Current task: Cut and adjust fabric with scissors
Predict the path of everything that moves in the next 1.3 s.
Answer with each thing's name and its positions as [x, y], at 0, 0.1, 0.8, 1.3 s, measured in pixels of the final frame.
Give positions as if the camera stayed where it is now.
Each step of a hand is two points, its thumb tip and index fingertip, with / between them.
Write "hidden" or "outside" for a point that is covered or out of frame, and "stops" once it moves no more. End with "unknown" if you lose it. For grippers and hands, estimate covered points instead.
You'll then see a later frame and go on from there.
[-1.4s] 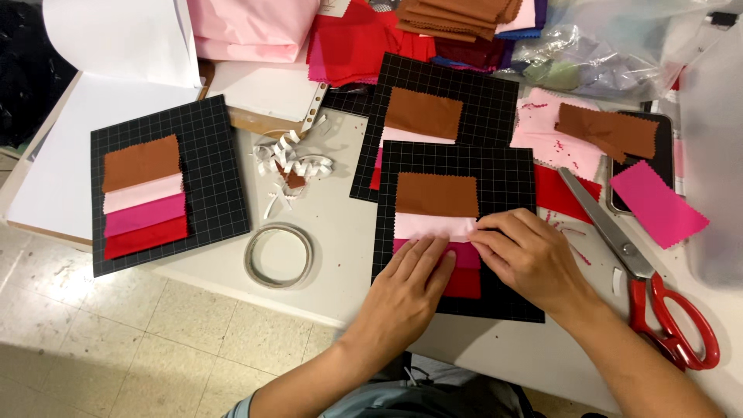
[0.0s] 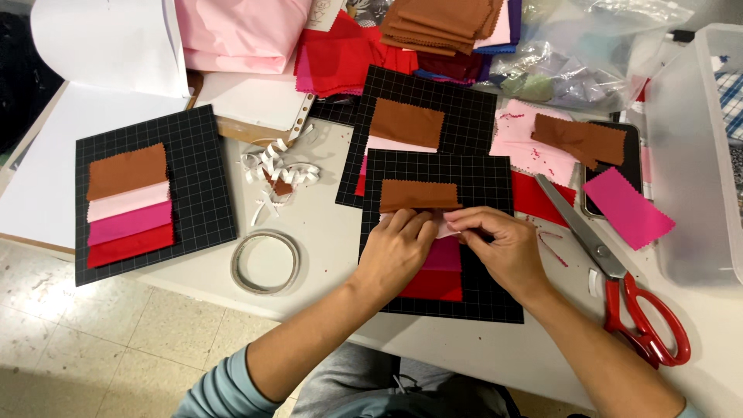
left hand: [425, 230]/[428, 229] [423, 230]/[426, 227] [416, 230]/[422, 213] [411, 232]/[421, 212]

